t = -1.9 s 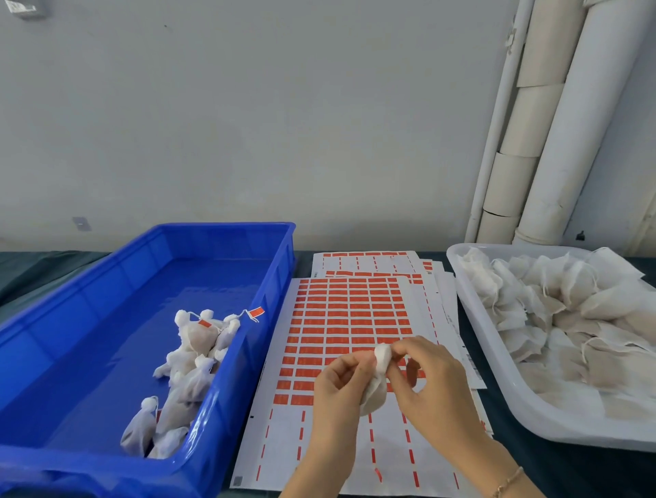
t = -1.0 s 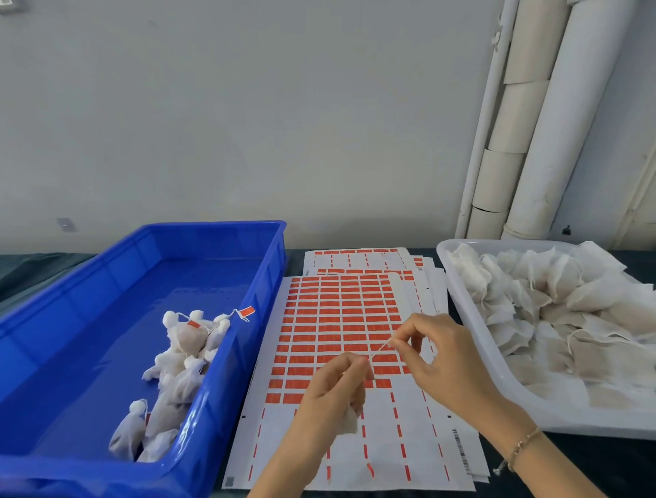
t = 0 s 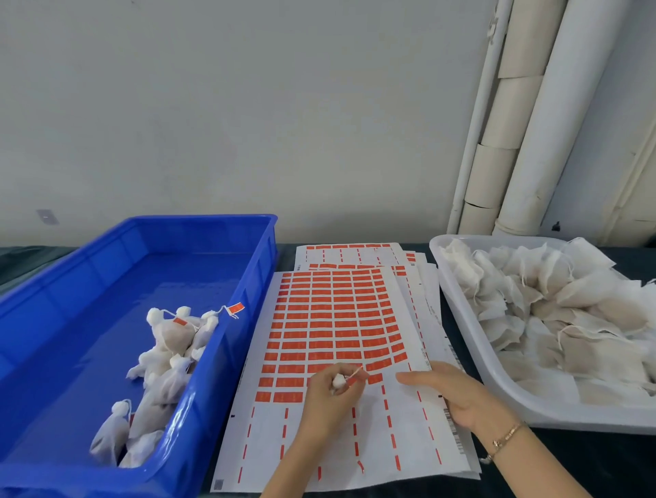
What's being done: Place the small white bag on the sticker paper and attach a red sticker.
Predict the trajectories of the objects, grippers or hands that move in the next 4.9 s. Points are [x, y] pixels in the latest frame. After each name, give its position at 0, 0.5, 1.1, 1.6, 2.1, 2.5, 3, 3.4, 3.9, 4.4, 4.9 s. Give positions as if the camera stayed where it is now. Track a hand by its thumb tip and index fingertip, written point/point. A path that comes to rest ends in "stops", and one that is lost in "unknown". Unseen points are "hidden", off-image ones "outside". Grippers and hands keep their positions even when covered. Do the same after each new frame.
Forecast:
small white drawstring bag: [338, 384] [356, 380] [358, 394] [345, 374] [305, 364] [316, 367] [319, 363] [312, 361] [310, 363] [319, 355] [314, 353]
red sticker: [375, 378] [377, 371] [378, 380] [369, 368] [338, 351] [356, 363] [363, 340] [372, 338] [377, 328] [367, 333] [366, 344]
left hand: [367, 370]/[366, 374] [386, 377]/[383, 359] [378, 382]/[383, 365] [371, 365]/[372, 362] [329, 337]/[332, 341] [353, 348]/[353, 349] [358, 347]/[356, 348] [347, 340]/[346, 332] [359, 352]/[358, 347] [369, 342]/[366, 335] [360, 339]/[356, 336]
right hand: [394, 382]/[390, 370] [406, 386]/[394, 371] [406, 389]/[391, 379] [399, 384]/[395, 362] [388, 364]/[401, 327] [351, 353]/[354, 340] [367, 332]/[348, 334] [377, 334]/[357, 334] [381, 319]/[375, 311] [364, 327]/[361, 320] [365, 330]/[360, 324]

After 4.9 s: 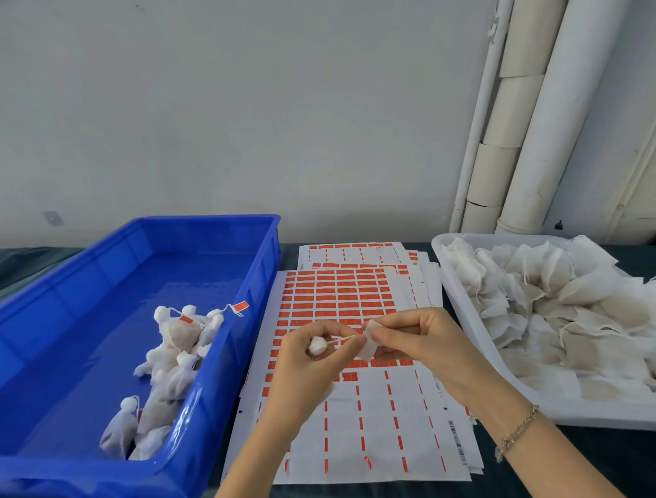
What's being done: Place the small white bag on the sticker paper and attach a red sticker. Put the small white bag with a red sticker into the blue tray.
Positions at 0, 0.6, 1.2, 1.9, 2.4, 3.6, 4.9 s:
small white drawstring bag: [318, 349] [321, 352] [336, 395] [341, 400] [342, 401] [343, 367] [119, 360]
left hand: [363, 336]/[360, 332] [361, 334]/[357, 336] [363, 335]/[362, 341] [363, 337]/[356, 364] [364, 343]/[352, 365] [372, 337]/[372, 351] [187, 340]/[199, 332]
right hand: [368, 327]/[363, 321] [371, 325]/[359, 319] [371, 333]/[371, 322] [380, 344]/[368, 333] [381, 352]/[365, 341] [375, 341]/[372, 338] [186, 351]/[176, 327]

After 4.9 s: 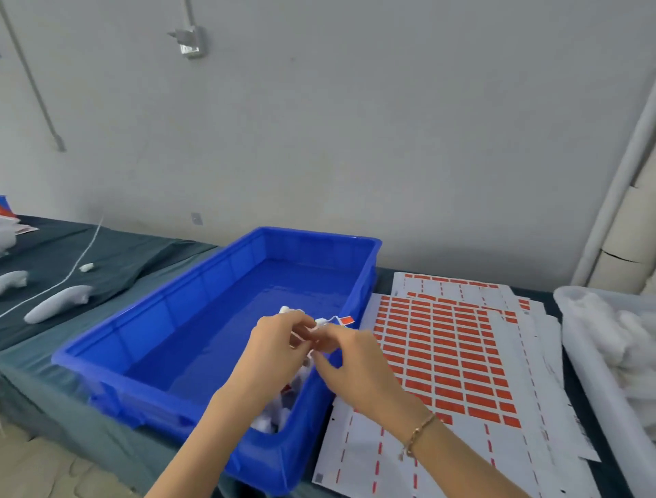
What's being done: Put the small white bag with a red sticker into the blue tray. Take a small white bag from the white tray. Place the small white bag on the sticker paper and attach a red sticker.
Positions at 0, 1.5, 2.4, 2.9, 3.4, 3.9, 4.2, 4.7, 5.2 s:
small white drawstring bag: [311, 344] hidden [287, 392] stops
small white drawstring bag: hidden outside [605, 421] [515, 419] [504, 424] [483, 436] [494, 448] [510, 449] [479, 381]
left hand: [310, 339]/[321, 335] outside [617, 390]/[608, 398] [490, 398]/[508, 413] [508, 381]/[473, 355] [503, 394]/[506, 402] [505, 405]/[510, 420] [524, 403]/[537, 426] [499, 375]/[507, 362]
right hand: [309, 349]/[303, 326] outside [606, 376]/[599, 366] [488, 420]/[493, 384] [501, 392]/[488, 369] [504, 396]/[494, 383] [514, 381]/[507, 373] [533, 347]/[534, 340] [504, 410]/[502, 396]

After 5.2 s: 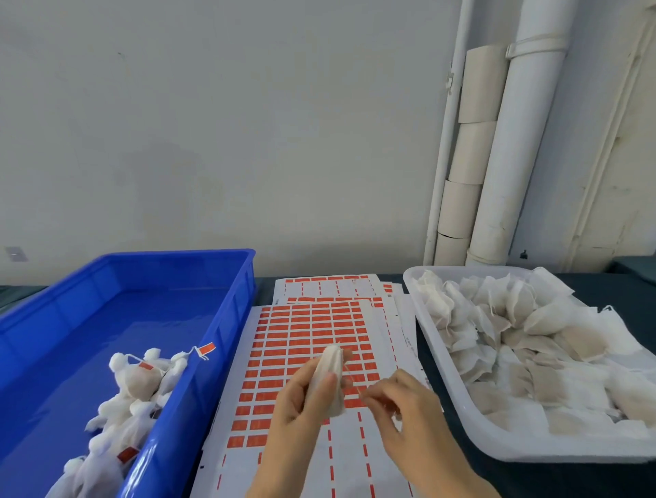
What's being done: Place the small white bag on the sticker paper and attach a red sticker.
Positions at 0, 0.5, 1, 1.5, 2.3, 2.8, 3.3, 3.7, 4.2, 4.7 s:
small white drawstring bag: [329, 380] [323, 398] [335, 424] [338, 424] [338, 424] [333, 430] [331, 429] [316, 465] [269, 474] [269, 480]
left hand: [340, 370]/[346, 356] [326, 379]/[345, 372] [331, 392]/[345, 401] [333, 393]/[347, 394] [342, 393]/[348, 397] [339, 400]/[340, 396] [337, 388]/[344, 385] [317, 398]/[326, 410] [264, 419]/[274, 428] [261, 424]/[272, 431]
right hand: [355, 399]/[354, 386] [348, 385]/[346, 379] [340, 398]/[349, 388] [349, 416]/[343, 404] [350, 420]/[355, 391] [353, 390]/[358, 391] [344, 377]/[346, 377] [338, 384]/[339, 381] [386, 414]/[389, 389] [287, 442]/[282, 429]

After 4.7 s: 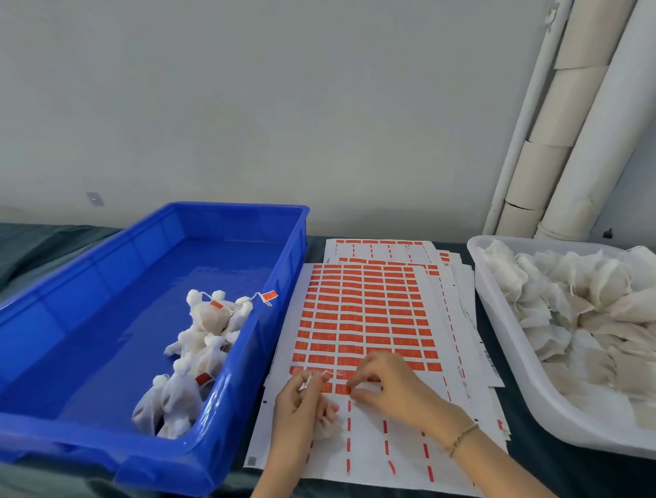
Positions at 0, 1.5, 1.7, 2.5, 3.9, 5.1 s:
right hand: [343, 390]/[337, 378] [351, 397]/[346, 391] [350, 404]/[344, 391] [354, 423]/[344, 417] [336, 389]/[332, 377] [339, 391]/[334, 379]

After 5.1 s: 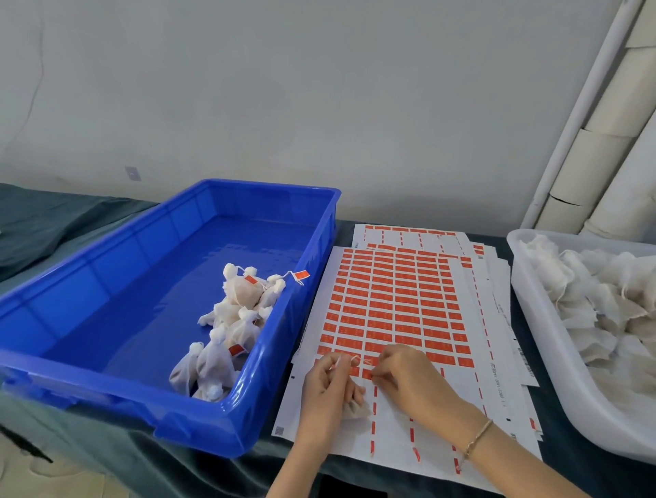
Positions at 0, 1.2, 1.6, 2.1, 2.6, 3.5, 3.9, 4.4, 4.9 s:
small white drawstring bag: [355, 406] [351, 402] [349, 404] [352, 377] [364, 352] [361, 370] [361, 384] [361, 388] [357, 396]
red sticker: [368, 375] [371, 360] [369, 368] [412, 316] [426, 323] [425, 340] [415, 331] [413, 333] [416, 347]
left hand: [348, 356]/[356, 360] [343, 354]/[352, 356] [351, 357]/[353, 356] [380, 345]/[382, 343] [426, 342]/[425, 333] [424, 335]/[423, 333] [411, 321]/[410, 328] [406, 327]/[402, 336] [407, 333]/[409, 344]
right hand: [365, 374]/[359, 363] [366, 348]/[359, 345] [363, 363]/[361, 362] [420, 311]/[424, 307] [426, 307]/[423, 294] [429, 321]/[409, 309] [430, 333]/[420, 311] [419, 333]/[417, 311] [429, 341]/[421, 327]

